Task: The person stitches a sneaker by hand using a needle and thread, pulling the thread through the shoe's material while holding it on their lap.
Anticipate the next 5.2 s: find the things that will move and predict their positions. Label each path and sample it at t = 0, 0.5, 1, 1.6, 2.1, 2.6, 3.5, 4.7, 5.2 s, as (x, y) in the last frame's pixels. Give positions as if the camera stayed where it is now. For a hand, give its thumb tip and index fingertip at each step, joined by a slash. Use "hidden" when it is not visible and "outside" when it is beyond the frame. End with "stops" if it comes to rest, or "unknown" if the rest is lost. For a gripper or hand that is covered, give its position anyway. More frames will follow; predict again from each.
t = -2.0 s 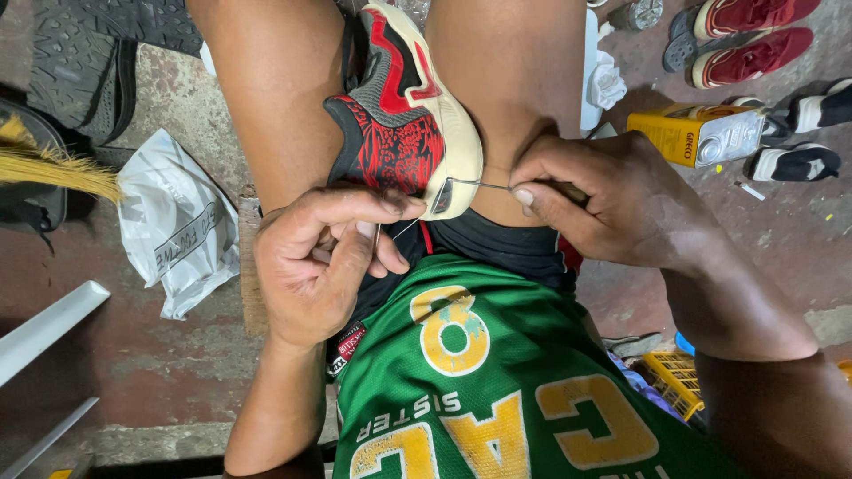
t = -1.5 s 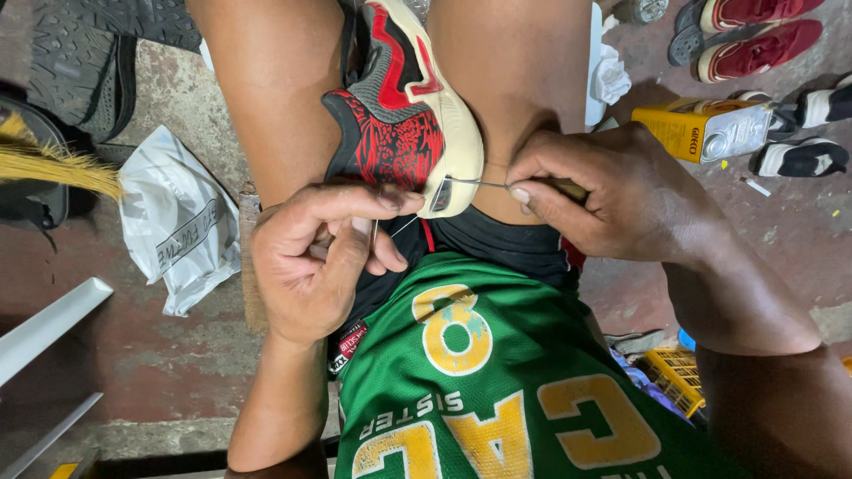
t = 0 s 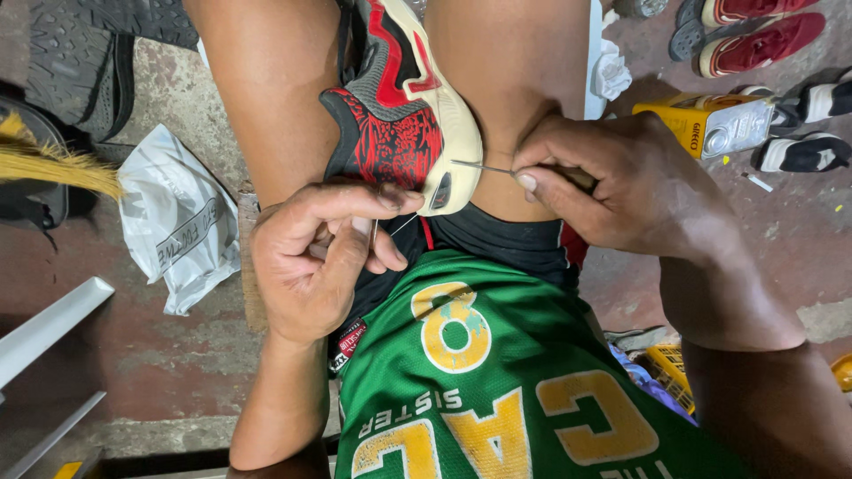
red, black and cream sneaker: (403, 120) (404, 119) (401, 117) (405, 120) (404, 119) (404, 122) (407, 105) (418, 123) (399, 90)
wooden-handled stitching awl: (549, 176) (542, 146) (542, 147) (531, 130) (527, 143) (528, 151) (511, 189) (585, 146) (449, 180)
white thread: (401, 229) (401, 231) (400, 228) (400, 236) (399, 236) (400, 236) (387, 227) (406, 216) (402, 207)
left hand: (359, 212)/(381, 205) (360, 221)/(389, 212) (362, 218)/(387, 211) (363, 226)/(391, 219) (362, 226)/(390, 218) (363, 225)/(391, 218) (360, 211)/(387, 208) (449, 239)/(391, 146) (460, 252)/(355, 120)
right hand: (525, 179)/(534, 166) (532, 153)/(509, 143) (527, 154)/(509, 165) (526, 136)/(494, 137) (518, 154)/(488, 151) (523, 162)/(492, 153) (504, 196)/(488, 194) (534, 174)/(518, 137) (428, 204)/(436, 185)

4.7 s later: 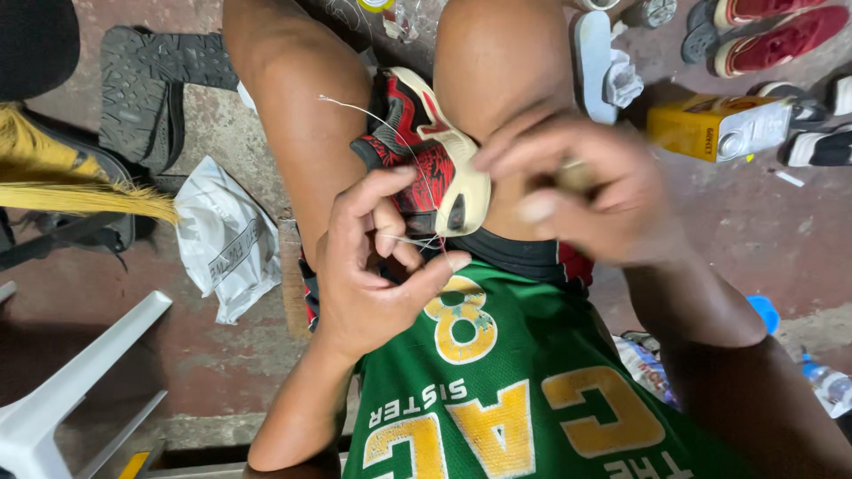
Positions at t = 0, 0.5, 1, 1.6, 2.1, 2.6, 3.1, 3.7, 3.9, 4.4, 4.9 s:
red, black and cream sneaker: (423, 157) (405, 131) (399, 130) (415, 159) (424, 166) (411, 172) (430, 167) (440, 163) (423, 147) (403, 139) (436, 137)
wooden-handled stitching awl: (570, 176) (453, 207) (456, 206) (490, 131) (486, 216) (483, 283) (521, 244) (514, 213) (511, 201) (478, 178) (521, 156)
white thread: (415, 239) (411, 232) (406, 235) (420, 196) (436, 198) (428, 191) (480, 181) (493, 195) (520, 101) (335, 186) (354, 147)
left hand: (456, 259)/(399, 180) (467, 270)/(367, 161) (473, 269)/(364, 164) (473, 274)/(371, 161) (464, 278)/(367, 165) (399, 271)/(353, 212) (416, 241)/(427, 221) (429, 213)/(424, 222) (412, 181)/(412, 187) (295, 190)/(272, 225) (329, 167)/(340, 154)
right hand: (524, 202)/(509, 169) (435, 229)/(441, 212) (430, 233)/(417, 199) (462, 159)/(459, 158) (622, 182)/(612, 154) (489, 295)/(465, 233) (469, 259)/(486, 191) (474, 236)/(503, 160) (442, 215)/(465, 132) (420, 190)/(430, 126) (462, 175)/(477, 101)

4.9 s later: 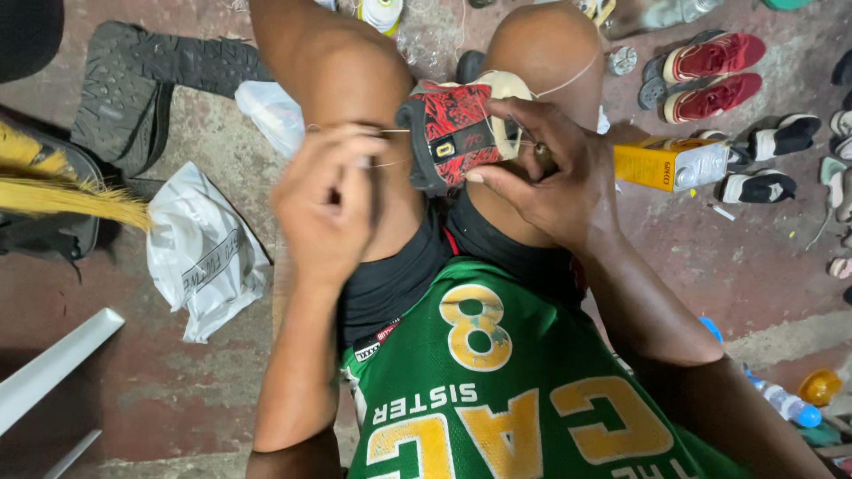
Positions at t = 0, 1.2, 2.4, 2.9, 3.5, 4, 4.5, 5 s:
red, black and cream sneaker: (455, 133) (475, 99) (455, 112) (454, 117) (441, 116) (441, 112) (472, 105) (469, 105)
wooden-handled stitching awl: (535, 153) (574, 106) (546, 126) (554, 130) (529, 122) (518, 129) (567, 118) (562, 121)
white thread: (389, 132) (344, 109) (349, 126) (342, 113) (350, 131) (339, 150) (321, 138) (333, 147)
left hand: (361, 151)/(376, 137) (471, 127)/(473, 108) (461, 131)/(463, 113) (476, 142)/(465, 107) (442, 146)/(436, 126) (236, 176)/(205, 175) (456, 131)/(459, 107) (438, 122)/(431, 125)
right hand: (476, 171)/(500, 101) (513, 128)/(529, 49) (489, 171)/(499, 92) (500, 161)/(503, 91) (470, 154)/(484, 69) (464, 146)/(480, 63) (504, 153)/(523, 65) (500, 149)/(524, 46)

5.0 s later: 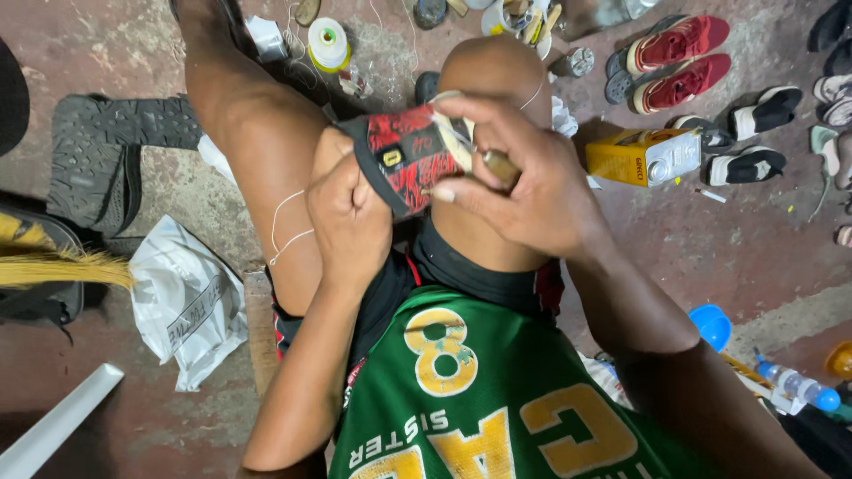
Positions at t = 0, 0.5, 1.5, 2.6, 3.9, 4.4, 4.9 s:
red, black and cream sneaker: (406, 153) (414, 191) (411, 196) (413, 198) (398, 231) (375, 216) (376, 223)
wooden-handled stitching awl: (491, 161) (518, 223) (643, 80) (615, 155) (427, 183) (430, 175) (385, 140)
white thread: (280, 213) (287, 207) (290, 210) (298, 215) (287, 226) (278, 217) (279, 236)
left hand: (384, 169)/(377, 174) (403, 221)/(389, 230) (397, 228)/(388, 226) (403, 226)/(402, 205) (416, 228)/(395, 239) (406, 226)/(393, 225) (406, 229)/(401, 218)
right hand: (438, 193)/(440, 99) (486, 265)/(499, 150) (645, 108)/(633, 90) (597, 167)/(590, 163) (378, 201)/(409, 192) (379, 199)/(411, 200) (328, 164)/(367, 169)

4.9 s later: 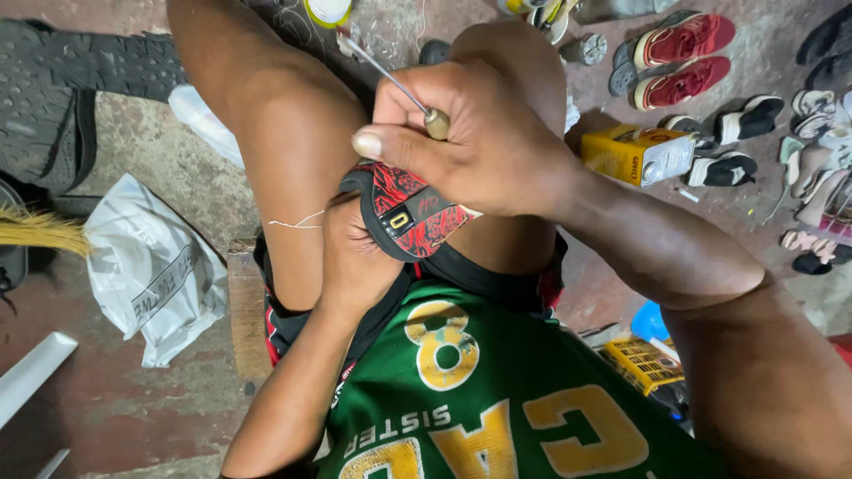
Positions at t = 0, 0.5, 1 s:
red, black and cream sneaker: (406, 210) (404, 188) (412, 165)
wooden-handled stitching awl: (431, 118) (518, 118) (637, 170)
white thread: (301, 221) (299, 206) (280, 202)
left hand: (433, 217)/(429, 205) (399, 229)/(404, 194) (403, 191)/(409, 176)
right hand: (363, 140)/(405, 150) (464, 129)/(474, 148) (642, 153)/(616, 133)

